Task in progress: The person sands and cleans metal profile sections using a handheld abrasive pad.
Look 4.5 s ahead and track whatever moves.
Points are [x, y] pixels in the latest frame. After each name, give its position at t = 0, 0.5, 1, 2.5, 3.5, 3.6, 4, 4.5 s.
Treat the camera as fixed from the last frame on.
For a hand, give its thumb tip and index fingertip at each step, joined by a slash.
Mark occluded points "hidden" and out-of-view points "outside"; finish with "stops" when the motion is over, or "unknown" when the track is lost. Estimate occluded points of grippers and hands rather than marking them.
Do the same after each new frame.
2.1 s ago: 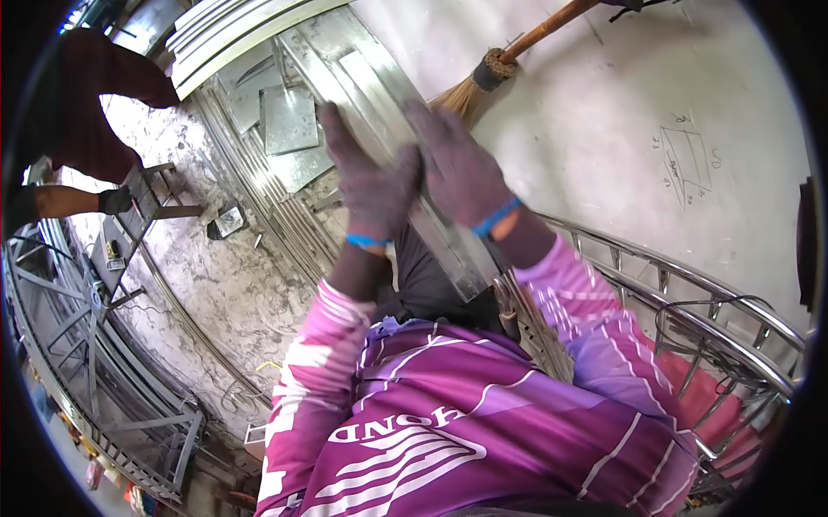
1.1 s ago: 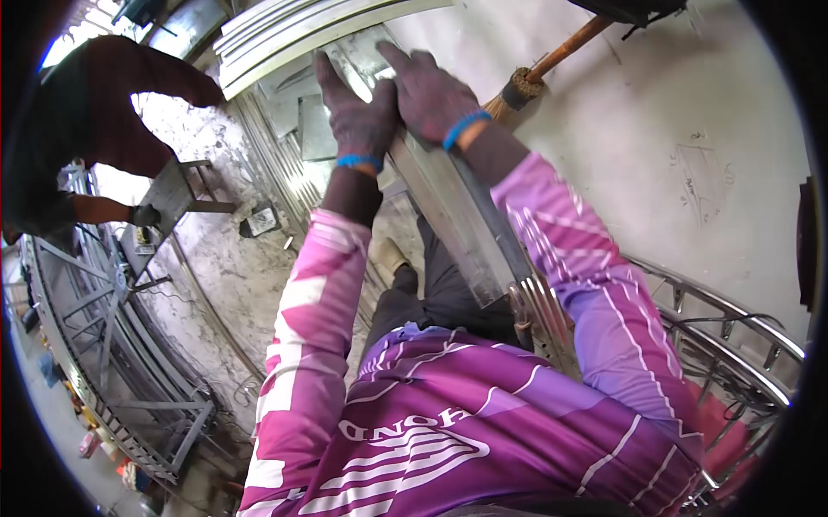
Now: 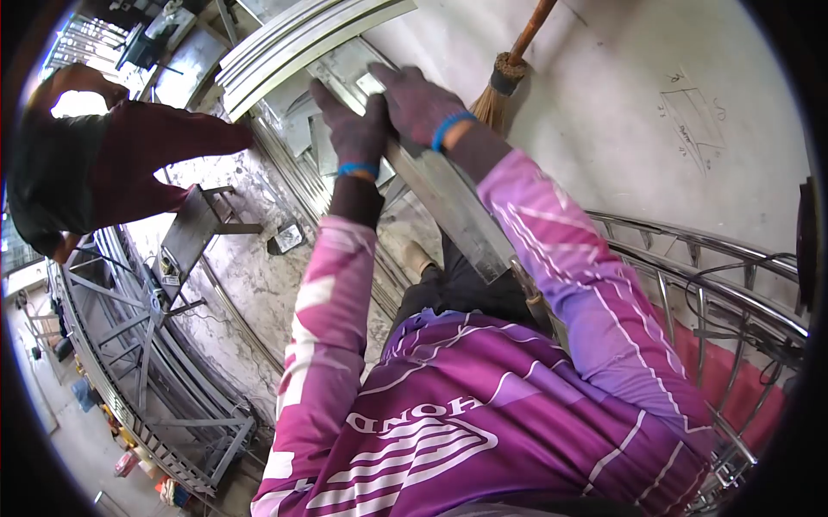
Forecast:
left hand: [383, 98]/[311, 88] [410, 129]/[338, 109] [420, 145]/[354, 121] [361, 75]/[299, 79] [429, 154]/[360, 124] [409, 121]/[332, 101] [385, 97]/[308, 85] [428, 150]/[348, 120]
right hand: [391, 101]/[379, 71] [424, 134]/[410, 97] [434, 145]/[425, 108] [363, 84]/[354, 56] [444, 156]/[432, 114] [419, 127]/[406, 87] [397, 102]/[387, 68] [442, 153]/[426, 116]

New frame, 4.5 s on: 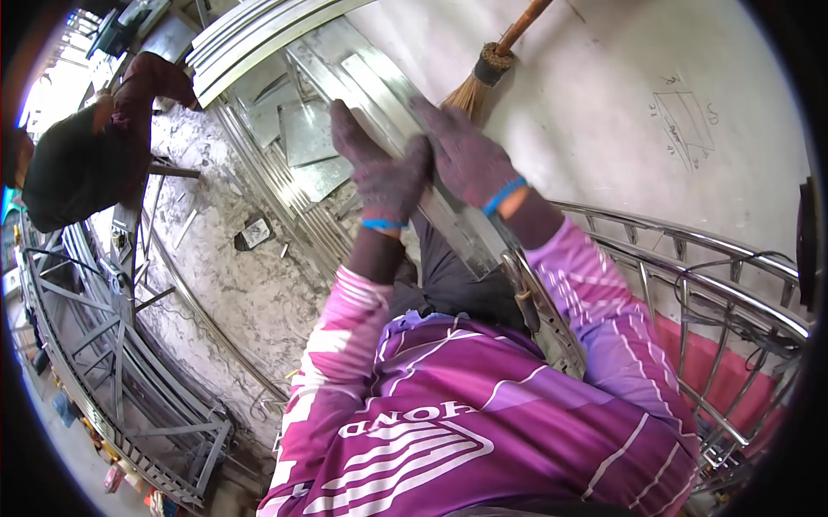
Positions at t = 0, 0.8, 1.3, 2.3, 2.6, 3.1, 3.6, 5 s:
left hand: [419, 138]/[332, 103] [443, 173]/[376, 122] [383, 100]/[312, 70] [409, 132]/[330, 109] [409, 129]/[327, 109] [406, 128]/[322, 102] [375, 82]/[289, 69] [371, 68]/[284, 63]
right hand: [433, 143]/[417, 102] [454, 178]/[439, 136] [394, 111]/[374, 83] [422, 138]/[396, 100] [423, 138]/[399, 94] [422, 138]/[399, 96] [384, 91]/[364, 55] [381, 78]/[375, 47]

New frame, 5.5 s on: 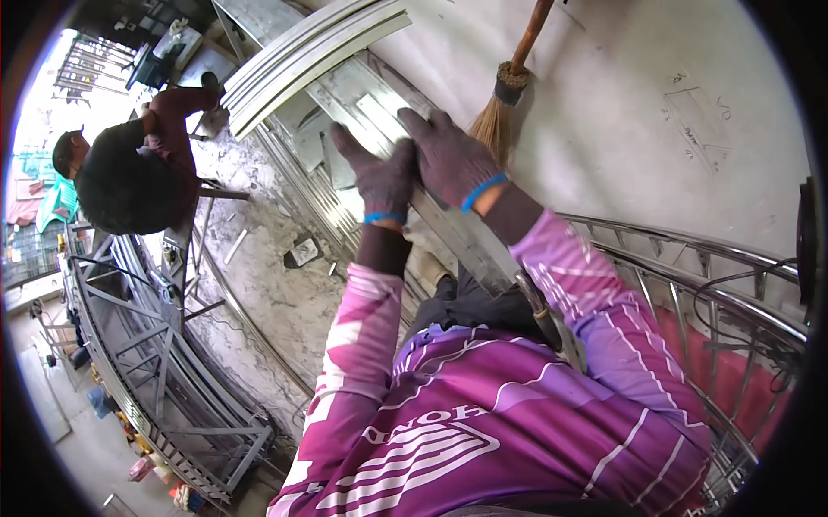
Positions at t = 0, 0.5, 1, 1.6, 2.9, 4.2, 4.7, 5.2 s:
dark square abrasive pad: hidden hidden hidden hidden hidden [388, 124] [358, 96] [371, 107]
left hand: [407, 141]/[331, 126] [432, 173]/[358, 153] [368, 104]/[305, 107] [372, 113]/[308, 105] [445, 192]/[379, 163] [374, 104]/[346, 87] [389, 136]/[385, 121] [536, 349]/[532, 318]
right hand: [420, 150]/[407, 113] [447, 186]/[434, 148] [379, 111]/[368, 78] [383, 119]/[368, 83] [460, 195]/[446, 159] [536, 327]/[547, 299] [530, 328]/[543, 302] [526, 331]/[538, 313]

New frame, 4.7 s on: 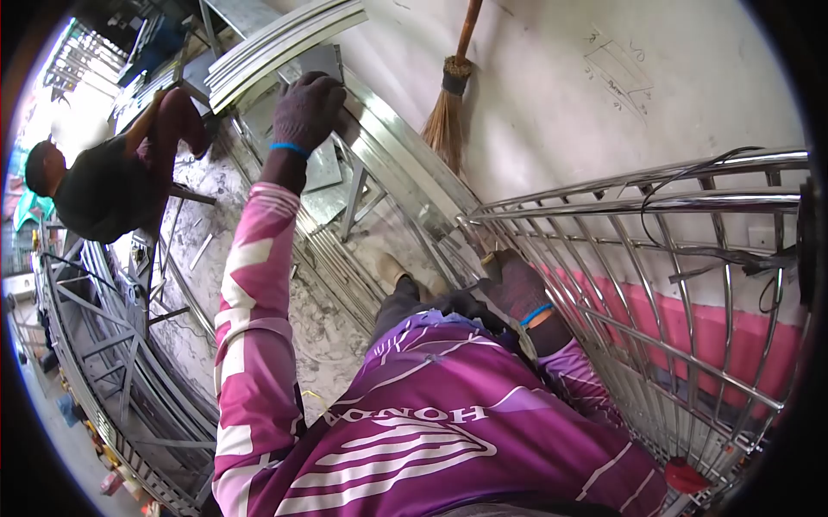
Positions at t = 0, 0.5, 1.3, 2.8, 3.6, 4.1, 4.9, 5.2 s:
dark square abrasive pad: [321, 65] [349, 74] stops
flat silver metal profile strip: [411, 163] [411, 163] [411, 163] [415, 171] [342, 21] [396, 119] [391, 135] [392, 138]
metal locking C-clamp pliers: [486, 256] [483, 257] [484, 257] [530, 291] [538, 293] [563, 278] [495, 273] [494, 264]
left hand: [343, 98]/[341, 88] [492, 308]/[485, 279] [506, 299]/[503, 287] [476, 245]/[487, 224] [379, 23]/[367, 17] [302, 98]/[311, 86] [345, 87]/[342, 83] [356, 104]/[353, 90]
right hand: [482, 283]/[493, 259] [478, 285]/[489, 271] [483, 284]/[486, 261] [518, 321]/[513, 301] [521, 323]/[516, 301] [541, 306]/[542, 277] [486, 305]/[484, 265] [478, 298]/[484, 246]

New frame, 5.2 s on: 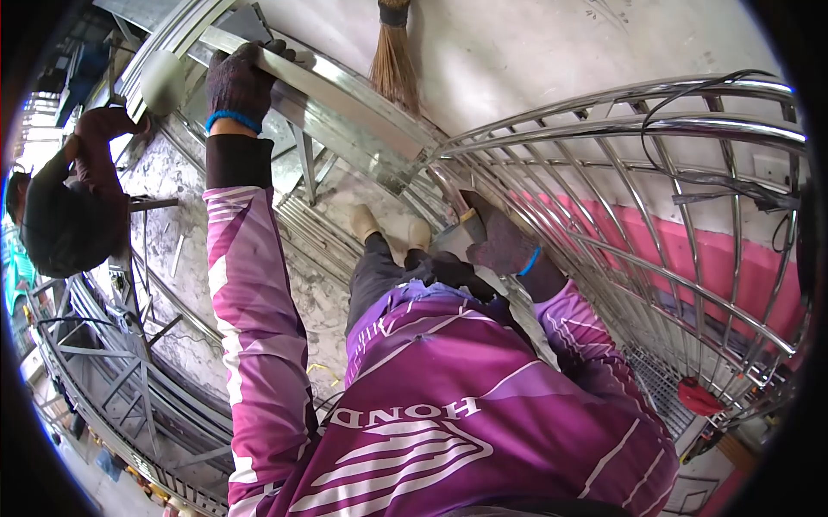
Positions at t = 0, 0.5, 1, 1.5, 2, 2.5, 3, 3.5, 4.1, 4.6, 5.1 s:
dark square abrasive pad: [243, 25] [243, 25] [243, 25] [243, 25] [243, 25] [243, 25] [247, 25] [258, 25] [293, 38] [319, 56] [321, 59]
flat silver metal profile strip: [321, 88] [321, 94] [322, 95] [322, 95] [327, 101] [325, 101] [332, 104] stops
metal locking C-clamp pliers: [466, 213] [461, 207] [452, 202] [451, 202] [450, 206] [448, 205] [445, 202] [446, 201] [446, 200] [452, 204] [457, 208]
left hand: [271, 61]/[265, 47] [270, 66]/[264, 48] [263, 53]/[264, 53] [266, 49]/[262, 55] [273, 56]/[263, 74] [269, 61]/[252, 70] [244, 23]/[243, 1] [248, 22]/[251, 4] [269, 56]/[273, 49] [300, 77]/[291, 63] [302, 74]/[293, 63]
right hand: [455, 252]/[453, 190] [462, 245]/[446, 189] [457, 238]/[438, 184] [459, 236]/[438, 185] [460, 239]/[437, 193] [455, 239]/[432, 188] [453, 236]/[433, 183] [452, 226]/[442, 186] [453, 231]/[440, 197] [460, 234]/[446, 198] [462, 239]/[449, 201]

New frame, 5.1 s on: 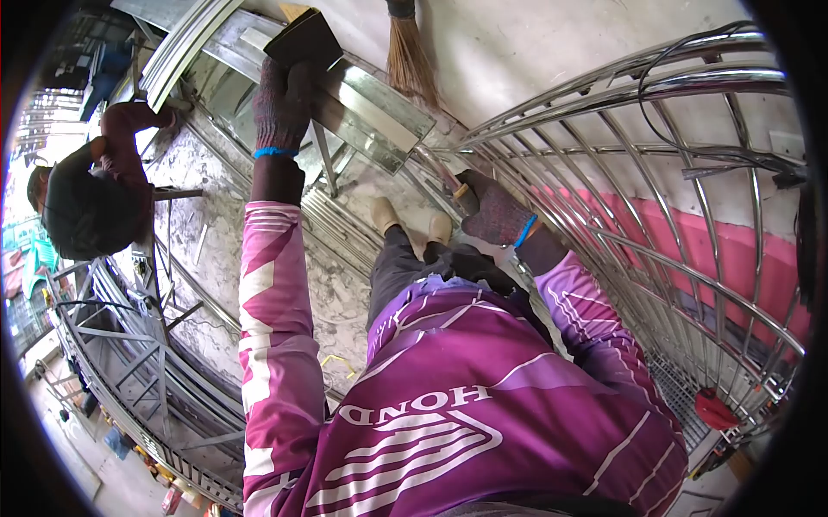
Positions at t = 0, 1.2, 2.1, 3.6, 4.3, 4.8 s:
dark square abrasive pad: [304, 44] [263, 151] [501, 248] [428, 178] [339, 80] hidden
metal locking C-clamp pliers: [461, 191] [443, 180] [441, 180] hidden [450, 187] [450, 187]
left hand: [301, 63]/[295, 53] [271, 170]/[268, 174] [498, 266]/[492, 246] [432, 193]/[428, 167] [379, 183]/[385, 181] [353, 35]/[350, 35]
right hand: [465, 222]/[453, 184] [451, 212]/[444, 188] [449, 208]/[446, 191] [420, 191]/[394, 140] [326, 74]/[326, 39] [295, 77]/[285, 50]

